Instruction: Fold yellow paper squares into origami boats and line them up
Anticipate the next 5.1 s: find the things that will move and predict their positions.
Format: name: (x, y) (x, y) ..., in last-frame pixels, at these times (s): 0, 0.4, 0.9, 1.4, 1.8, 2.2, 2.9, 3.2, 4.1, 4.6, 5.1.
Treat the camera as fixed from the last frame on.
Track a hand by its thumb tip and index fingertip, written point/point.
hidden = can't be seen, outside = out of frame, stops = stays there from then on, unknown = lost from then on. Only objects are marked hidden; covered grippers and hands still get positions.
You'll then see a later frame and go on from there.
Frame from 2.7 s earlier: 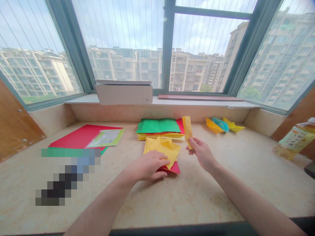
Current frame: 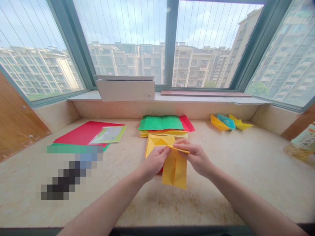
small folded yellow paper: (175, 166) (170, 164) (171, 152) (172, 146) (175, 145) (172, 144) (175, 148) (176, 148) (175, 151) (174, 147) (173, 146)
left hand: (175, 148)/(177, 155) (171, 145)/(178, 148) (169, 143)/(170, 139) (171, 145)/(170, 137) (174, 148)/(176, 139) (172, 145)/(173, 140) (175, 148)/(173, 146) (177, 150)/(175, 146) (172, 147)/(176, 147) (172, 144)/(176, 144) (175, 147)/(177, 151)
right hand: (178, 151)/(172, 147) (183, 154)/(170, 148) (182, 154)/(171, 148) (179, 156)/(173, 154) (179, 149)/(176, 150) (179, 148)/(183, 144) (180, 147)/(177, 143) (181, 147)/(176, 143) (184, 152)/(177, 151) (179, 148)/(178, 140) (181, 146)/(178, 137)

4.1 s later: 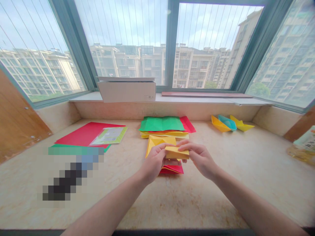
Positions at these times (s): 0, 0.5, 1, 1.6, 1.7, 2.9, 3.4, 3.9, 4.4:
left hand: (173, 148)/(177, 148) (174, 146)/(177, 145) (177, 149)/(178, 152) (182, 157)/(179, 159) (182, 157)/(180, 160) (183, 161)/(178, 172) (182, 161)/(179, 170) (185, 162)/(181, 173) (174, 147)/(173, 157)
right hand: (186, 153)/(179, 152) (181, 149)/(179, 142) (182, 147)/(180, 138) (181, 153)/(176, 141) (181, 154)/(180, 144) (180, 157)/(183, 161) (182, 156)/(181, 161) (182, 154)/(175, 155) (185, 142)/(182, 153)

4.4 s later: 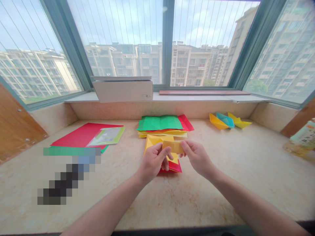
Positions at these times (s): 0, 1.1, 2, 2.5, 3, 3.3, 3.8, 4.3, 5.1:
small folded yellow paper: (174, 147) (174, 157) (173, 151) (172, 149) (175, 153) (172, 161) (169, 165) (174, 155) (169, 157)
left hand: (171, 146)/(170, 156) (168, 148)/(168, 163) (174, 152)/(171, 165) (173, 150)/(169, 173) (175, 153)/(169, 177) (176, 159)/(173, 176) (171, 153)/(168, 176) (170, 156)/(177, 156) (171, 146)/(169, 146)
right hand: (182, 141)/(179, 152) (175, 150)/(176, 164) (178, 145)/(179, 164) (175, 154)/(174, 171) (173, 162)/(171, 178) (171, 171)/(170, 190) (173, 162)/(168, 188) (180, 149)/(174, 176) (176, 151)/(171, 146)

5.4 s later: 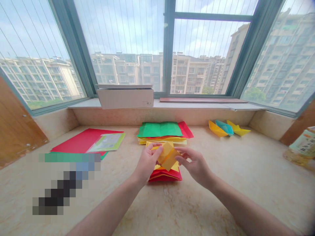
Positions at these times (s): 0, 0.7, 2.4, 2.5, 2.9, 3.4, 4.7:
small folded yellow paper: (167, 156) (167, 153) (184, 142) (185, 141) (188, 137) (185, 139) (171, 149)
creased yellow paper sheet: (155, 146) (155, 146) (157, 152) (158, 153) (157, 156) (145, 160) (136, 157)
left hand: (164, 146)/(163, 145) (163, 147)/(167, 148) (173, 167)/(174, 155) (177, 170)/(178, 158) (176, 175)/(178, 163) (159, 162)/(161, 157) (171, 145)/(170, 144)
right hand: (177, 157)/(174, 150) (176, 159)/(177, 161) (187, 148)/(184, 133) unknown

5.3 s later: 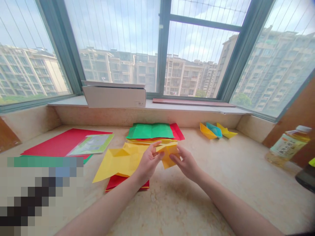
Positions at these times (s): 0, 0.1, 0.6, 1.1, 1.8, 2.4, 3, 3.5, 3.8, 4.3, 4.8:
small folded yellow paper: (168, 155) (168, 152) (163, 149) (166, 153) (170, 168) (169, 164) (163, 160) (157, 153) (156, 152) (158, 151) (166, 151)
left hand: (165, 152)/(163, 144) (166, 152)/(165, 147) (160, 148)/(153, 140) (164, 151)/(158, 141) (169, 158)/(172, 153) (167, 156)/(168, 152) (164, 151)/(163, 146) (157, 146)/(154, 141) (156, 145)/(153, 141) (158, 146)/(154, 143) (162, 151)/(157, 145)
right hand: (170, 155)/(168, 147) (170, 155)/(168, 146) (168, 164)/(164, 151) (170, 156)/(167, 148) (166, 160)/(167, 145) (175, 151)/(173, 145) (167, 165)/(161, 153) (167, 168)/(163, 153) (167, 167)/(163, 158) (170, 156)/(167, 158) (180, 144)/(176, 147)

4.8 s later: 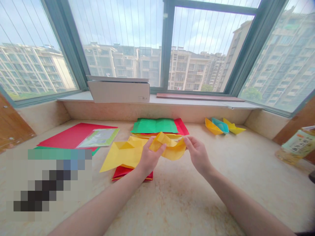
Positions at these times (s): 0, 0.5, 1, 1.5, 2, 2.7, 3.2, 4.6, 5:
small folded yellow paper: (170, 146) (171, 156) (175, 168) (173, 161) (174, 168) (174, 170) (176, 148) (171, 155) (166, 148)
left hand: (166, 145)/(161, 139) (151, 135)/(163, 136) (176, 161)/(178, 161) (172, 154)/(173, 156) (173, 160)/(177, 163) (175, 160)/(178, 159) (170, 145)/(171, 137) (174, 153)/(173, 152) (169, 145)/(168, 142)
right hand: (185, 139)/(180, 142) (183, 145)/(180, 149) (183, 149)/(178, 153) (184, 148)/(176, 145) (181, 159)/(177, 157) (176, 155)/(176, 157) (185, 140)/(184, 141) (176, 150)/(176, 152) (183, 145)/(170, 149)

